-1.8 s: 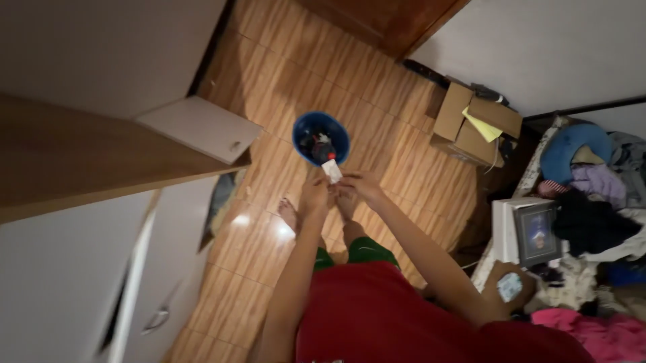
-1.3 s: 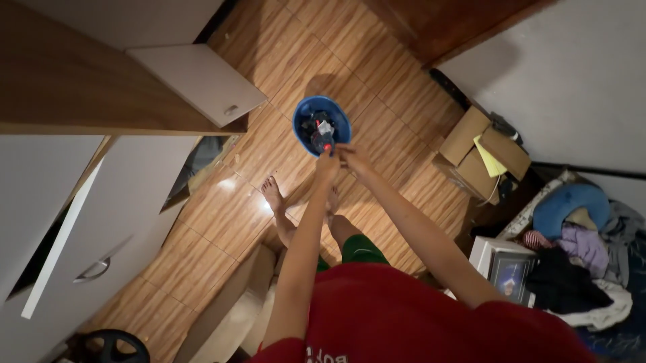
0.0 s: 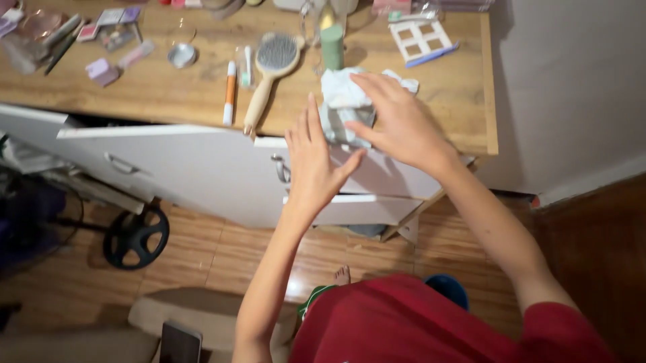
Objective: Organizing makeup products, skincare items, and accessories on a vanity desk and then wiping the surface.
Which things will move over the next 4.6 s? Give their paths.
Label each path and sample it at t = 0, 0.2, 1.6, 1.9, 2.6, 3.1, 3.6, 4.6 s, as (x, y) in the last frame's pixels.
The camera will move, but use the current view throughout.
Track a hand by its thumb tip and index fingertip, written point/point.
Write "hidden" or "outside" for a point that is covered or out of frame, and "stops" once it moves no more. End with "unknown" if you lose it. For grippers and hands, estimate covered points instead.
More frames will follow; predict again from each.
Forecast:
white wet wipe: (343, 88) (341, 86) (476, 67) (422, 87) (479, 66) (451, 43) (468, 59) (518, 30)
grey-green pack of wipes: (346, 123) (347, 124) (364, 106) (363, 106) (380, 110) (392, 106) (399, 101) (470, 19)
coiled white cable: (404, 83) (404, 83) (404, 83) (400, 86) (453, 77) (423, 46) (431, 51) hidden
left hand: (364, 152)/(307, 97) (371, 146)/(312, 88) (375, 138)/(359, 109) (372, 131)/(356, 112) (382, 133)/(367, 117) (392, 132)/(377, 115) (399, 130)/(384, 112) (444, 33)/(444, 15)
right hand: (352, 120)/(356, 79) (335, 108)/(335, 77) (458, 20)/(454, 23) (409, 89)/(409, 72) (468, 74)/(461, 59) (437, 47)/(437, 29) (442, 64)/(449, 45) (511, 44)/(510, 11)

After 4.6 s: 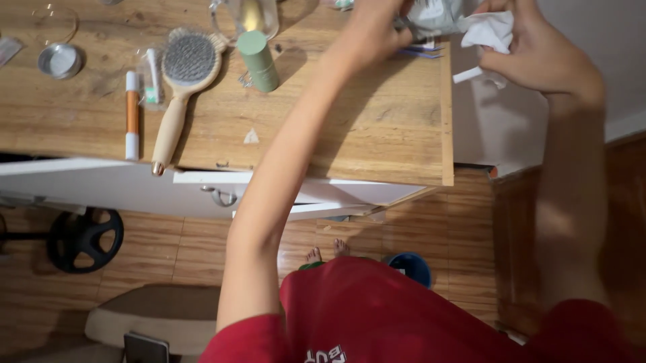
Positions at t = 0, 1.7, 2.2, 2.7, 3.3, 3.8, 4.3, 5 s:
white wet wipe: (489, 32) (289, 122) (252, 130) (251, 134) (427, 140) (204, 114) (375, 117) (437, 109)
grey-green pack of wipes: (434, 15) (402, 42) (402, 42) (402, 42) (402, 42) hidden hidden hidden
cream hairbrush: (183, 89) hidden hidden outside hidden hidden hidden hidden
green cylindrical tube: (258, 61) (258, 61) (258, 61) (258, 61) (302, 36) outside outside (205, 4)
small silver chain jewelry: (244, 79) (244, 79) (244, 79) (244, 79) (244, 79) (244, 79) (244, 79) (268, 53)
right hand: (479, 58)/(481, 16) (293, 132)/(259, 97) (256, 148)/(237, 109) (260, 148)/(257, 107) (373, 143)/(410, 123) (229, 150)/(202, 120) (340, 135)/(338, 124) (434, 122)/(440, 104)

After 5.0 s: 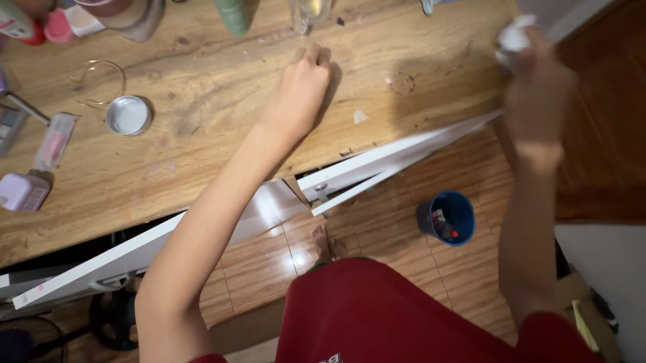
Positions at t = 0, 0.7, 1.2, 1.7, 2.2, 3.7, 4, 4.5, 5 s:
white wet wipe: (516, 38) (307, 93) (305, 99) (303, 106) (343, 99) (354, 17) (278, 100) (250, 128) (324, 129)
small silver chain jewelry: (321, 52) (209, 90) (217, 76) hidden hidden (181, 236) (196, 226) hidden hidden
left hand: (323, 83)/(327, 78) (202, 68)/(201, 67) (205, 69)/(208, 69) (239, 38)/(243, 38) (375, 15)/(377, 9) (177, 234)/(168, 223) (193, 226)/(181, 214) (141, 281)/(133, 268) (107, 261)/(79, 240)
right hand: (518, 52)/(517, 32) (333, 102)/(317, 88) (375, 7)/(378, 10) (329, 105)/(312, 88) (364, 127)/(350, 108) (365, 17)/(364, 19) (305, 114)/(286, 107) (285, 147)/(257, 139) (334, 156)/(313, 136)

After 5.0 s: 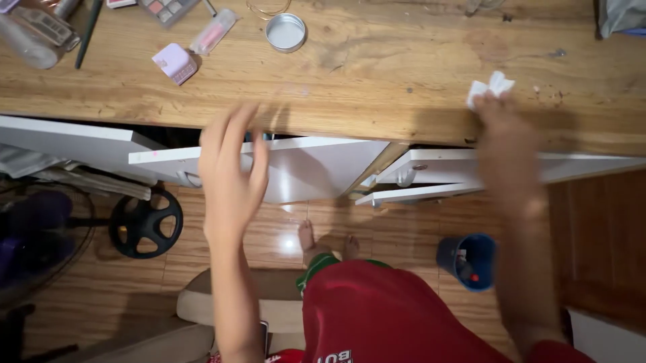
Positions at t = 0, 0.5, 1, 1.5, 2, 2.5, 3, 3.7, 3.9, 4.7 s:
white wet wipe: (490, 91) (392, 17) (240, 56) (226, 84) (333, 54) (218, 67) (413, 72) (280, 45) (310, 6) (214, 71)
round silver tin: (286, 32) (295, 35) outside outside outside (301, 1) (389, 10) outside stops
gold bangle: (268, 5) (268, 5) (268, 5) (268, 5) (268, 5) (268, 5) (268, 5) outside (243, 3) (176, 55)
left hand: (263, 131)/(259, 101) (281, 49)/(304, 9) outside (191, 3)/outside (191, 4)/outside (294, 23)/outside (384, 16)/(375, 6) (252, 19)/outside (166, 29)/outside (181, 82)/outside
right hand: (484, 121)/(471, 95) (398, 57)/(385, 37) (268, 90)/(258, 79) (242, 146)/(238, 103) (347, 76)/(344, 53) (239, 123)/(223, 84) (401, 130)/(406, 82) (276, 89)/(289, 51) (323, 42)/(309, 7) (241, 111)/(223, 87)

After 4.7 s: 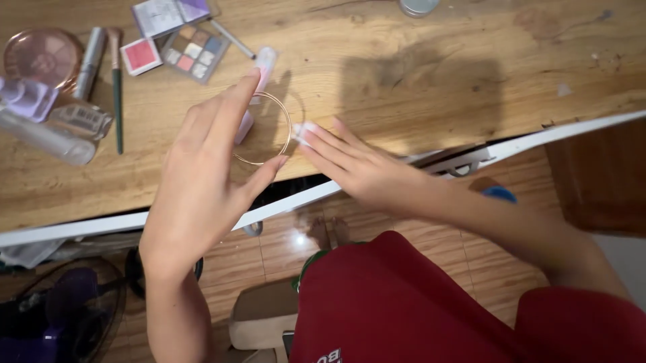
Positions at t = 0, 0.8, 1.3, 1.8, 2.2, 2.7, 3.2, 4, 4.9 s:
white wet wipe: (303, 132) (474, 67) (538, 69) (380, 100) (375, 66) (253, 142) (229, 164) stops
gold bangle: (261, 128) (385, 70) (485, 7) (469, 19) stops
lilac square cap: (243, 126) (243, 126) (243, 126) (243, 126) (208, 137) outside outside outside hidden
foundation bottle with lilac pump: (55, 109) (55, 109) (55, 109) (55, 109) (55, 109) (55, 109) (55, 109) (35, 129) hidden
left hand: (282, 160)/(253, 67) (390, 111)/(389, 47) (494, 23)/outside (304, 85)/(286, 53) (229, 138)/(191, 95) (13, 120)/outside outside outside outside
right hand: (335, 166)/(306, 145) (494, 119)/(475, 76) (550, 116)/(539, 79) (398, 157)/(383, 120) (386, 142)/(373, 109) (293, 195)/(248, 166) (70, 152)/(26, 103) (24, 144)/(18, 100) unknown

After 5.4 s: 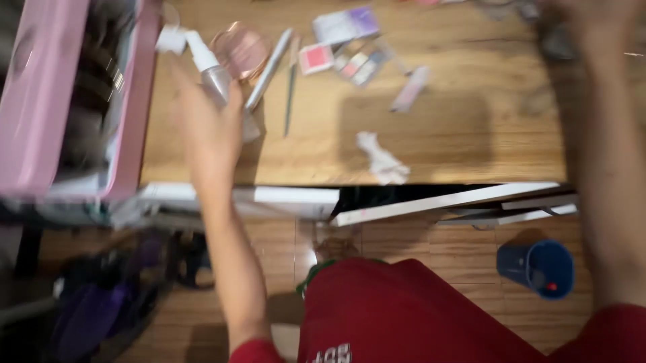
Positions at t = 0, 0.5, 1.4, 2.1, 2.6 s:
clear spray bottle: (217, 83) outside outside stops
small square pink blush: (316, 57) (316, 57) (316, 57) (337, 32) (423, 24)
flat white and purple box: (345, 24) (345, 24) (345, 24) (364, 18) (379, 14)
left hand: (244, 86)/(182, 53) outside (296, 51)/(290, 51) (308, 48)/(297, 43) (381, 40)/outside
right hand: (553, 8)/(553, 4) outside (348, 60)/(334, 38) (334, 55)/(333, 4) (411, 40)/outside

